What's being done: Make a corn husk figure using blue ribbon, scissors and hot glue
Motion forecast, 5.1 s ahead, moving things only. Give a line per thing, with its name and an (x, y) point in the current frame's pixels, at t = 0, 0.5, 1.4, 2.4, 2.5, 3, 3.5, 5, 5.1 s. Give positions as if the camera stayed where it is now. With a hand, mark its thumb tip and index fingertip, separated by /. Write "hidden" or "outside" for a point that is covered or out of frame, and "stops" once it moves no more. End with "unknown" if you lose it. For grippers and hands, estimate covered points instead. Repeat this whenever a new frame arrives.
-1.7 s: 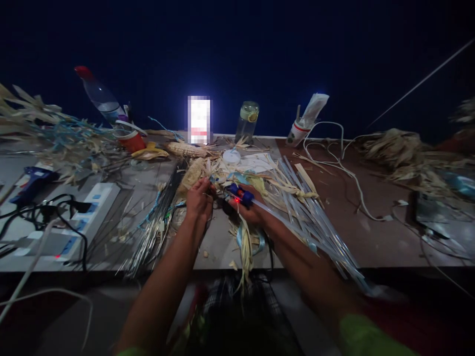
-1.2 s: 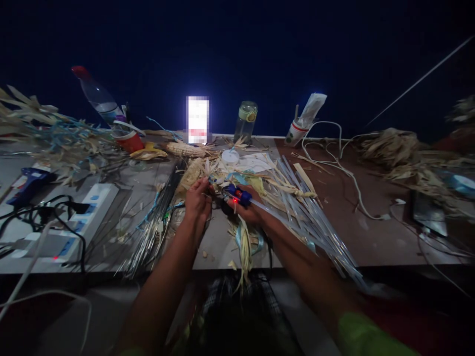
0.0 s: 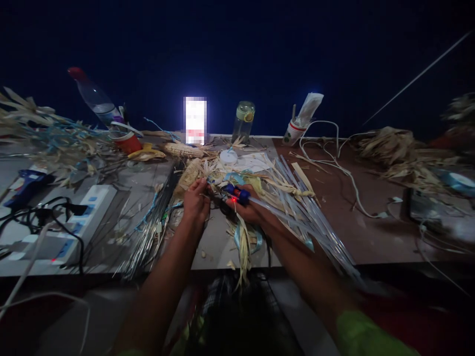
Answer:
blue hot glue gun: (237, 194) (241, 194) hidden (275, 187) stops
small corn husk figure: (206, 184) (206, 184) (206, 183) (220, 179) stops
light blue ribbon: (215, 184) (215, 184) (232, 178) (226, 187) stops
left hand: (208, 178)/(205, 180) (207, 179)/(204, 180) (211, 181)/(204, 178) (217, 181)/(215, 173) (214, 179)/(217, 175) (222, 185)/(221, 179) (220, 184)/(219, 175) (215, 180)/(219, 175) (216, 181)/(219, 177)

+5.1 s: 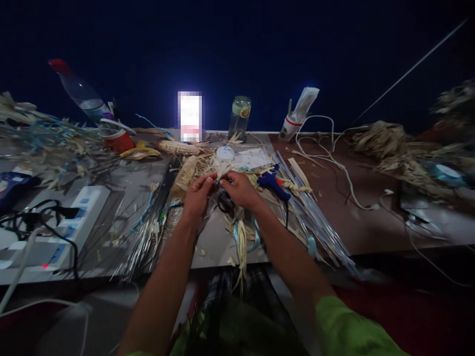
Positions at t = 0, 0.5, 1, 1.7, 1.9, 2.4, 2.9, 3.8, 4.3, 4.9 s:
left hand: (213, 178)/(216, 175) (217, 181)/(214, 178) (217, 183)/(215, 177) (222, 185)/(218, 179) (222, 186)/(218, 181) (221, 185)/(219, 181) (222, 187)/(221, 185) (220, 186)/(214, 189) (221, 186)/(218, 182) (222, 186)/(219, 181)
right hand: (221, 180)/(217, 184) (217, 183)/(214, 184) (218, 183)/(216, 186) (220, 185)/(216, 184) stops

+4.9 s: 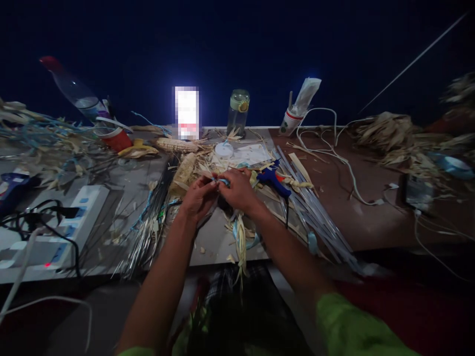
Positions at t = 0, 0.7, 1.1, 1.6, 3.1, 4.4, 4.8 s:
left hand: (219, 184)/(217, 179) (219, 181)/(213, 182) (216, 181)/(217, 178) (215, 180)/(208, 184) (217, 181)/(210, 185) (217, 181)/(215, 178) (217, 182)/(213, 185)

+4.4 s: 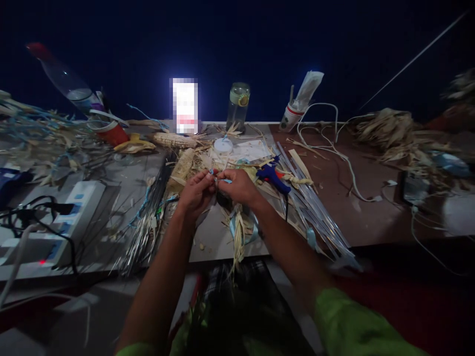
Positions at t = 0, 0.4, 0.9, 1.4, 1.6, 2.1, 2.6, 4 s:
small corn husk figure: (213, 175) (212, 178) (214, 175) (215, 177) (216, 176) (209, 174) (208, 174) (192, 168)
light blue ribbon: (225, 181) (223, 181) (225, 180) (225, 183) (225, 182) (221, 182) (220, 182) (221, 169)
left hand: (216, 177)/(214, 174) (216, 178)/(212, 181) (214, 176)/(213, 172) (220, 180)/(214, 179) (220, 181)/(215, 180) (214, 178)/(213, 179) (216, 177)/(212, 180) (199, 169)/(200, 169)
right hand: (218, 182)/(217, 186) (219, 181)/(217, 184) (220, 182)/(216, 186) (220, 183)/(215, 187) (221, 184)/(217, 188) (221, 180)/(225, 181) (224, 180)/(225, 180) (271, 180)/(275, 174)

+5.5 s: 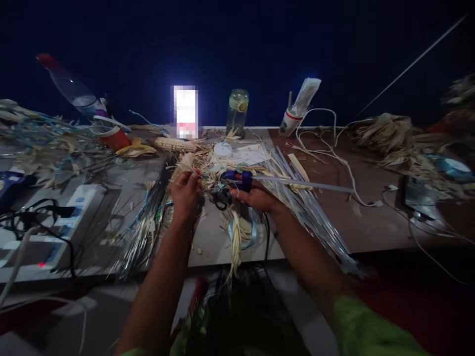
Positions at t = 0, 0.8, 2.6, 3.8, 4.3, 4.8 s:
blue hot glue gun: (238, 179) (239, 179) (276, 191) stops
small corn husk figure: (190, 170) (189, 168) hidden (205, 176) stops
right hand: (230, 191)/(229, 192) (231, 192)/(233, 195) (259, 164)/(253, 160) (212, 181)/(215, 186) (211, 183)/(214, 189) (220, 173)/(220, 178)

